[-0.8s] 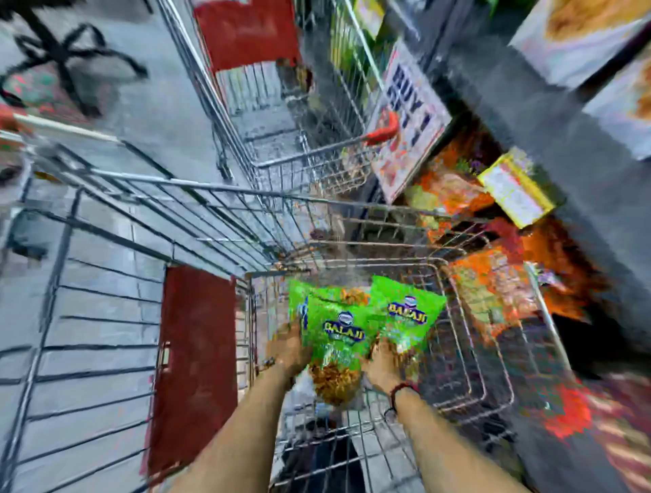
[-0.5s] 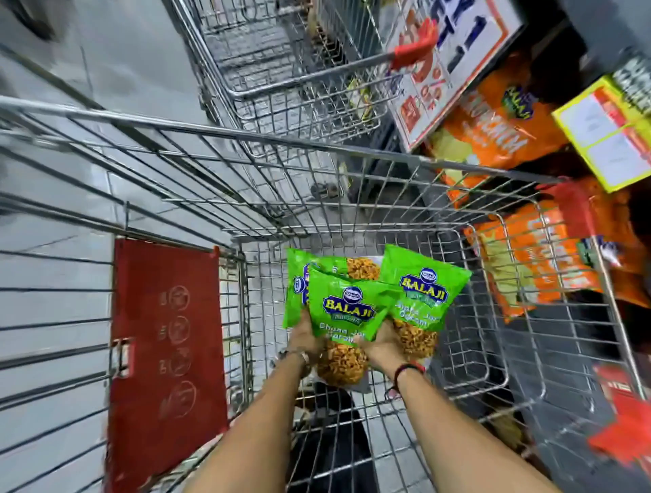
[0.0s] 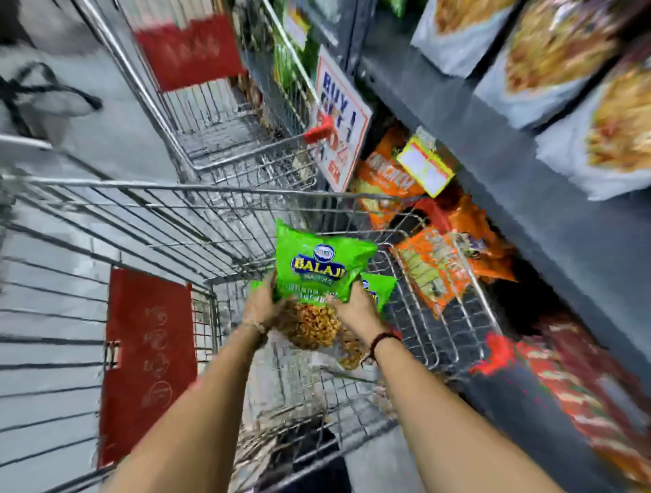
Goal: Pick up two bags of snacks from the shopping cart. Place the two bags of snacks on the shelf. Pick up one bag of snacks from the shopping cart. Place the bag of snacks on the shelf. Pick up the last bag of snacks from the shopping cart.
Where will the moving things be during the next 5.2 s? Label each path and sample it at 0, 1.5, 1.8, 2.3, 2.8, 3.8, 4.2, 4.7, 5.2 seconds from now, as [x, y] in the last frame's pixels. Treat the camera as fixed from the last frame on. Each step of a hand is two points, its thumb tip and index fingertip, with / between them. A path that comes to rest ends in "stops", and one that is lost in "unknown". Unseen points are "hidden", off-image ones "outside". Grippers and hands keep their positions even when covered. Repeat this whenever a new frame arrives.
green Balaji snack bag: [315, 285] outside stops
green Balaji snack bag: [372, 297] [372, 297] [355, 317] [357, 305] [527, 291] outside outside stops
green Balaji snack bag: [258, 291] [258, 291] [258, 291] [258, 291] [258, 291] [258, 291] [258, 291] [258, 291] [305, 309]
left hand: [296, 299]/[276, 272] [383, 278]/[370, 256] [338, 314]/[324, 299] [332, 307]/[325, 283] [470, 284]/[474, 230] outside [469, 312]/[487, 257] [282, 314]/[269, 288] [265, 309]/[232, 295]
right hand: [325, 296]/[345, 287] [446, 296]/[458, 280] [367, 314]/[384, 301] [368, 318]/[379, 307] [548, 317]/[580, 282] outside [579, 345]/[620, 296] [337, 293]/[323, 272] [318, 313]/[340, 324]

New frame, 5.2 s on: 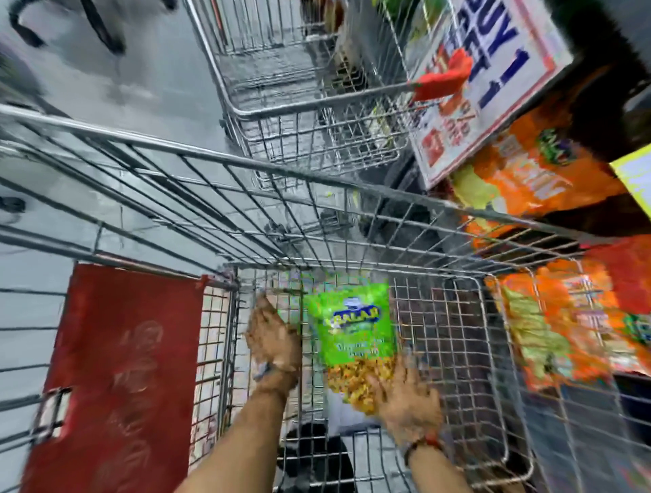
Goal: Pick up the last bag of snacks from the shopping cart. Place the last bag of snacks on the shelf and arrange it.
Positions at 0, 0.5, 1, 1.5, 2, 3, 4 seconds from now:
green Balaji snack bag: [355, 353] [371, 361] hidden hidden hidden hidden hidden
left hand: [296, 323]/[258, 294] [347, 361]/[338, 335] outside unknown
right hand: [372, 363]/[392, 366] [382, 358]/[397, 346] outside unknown

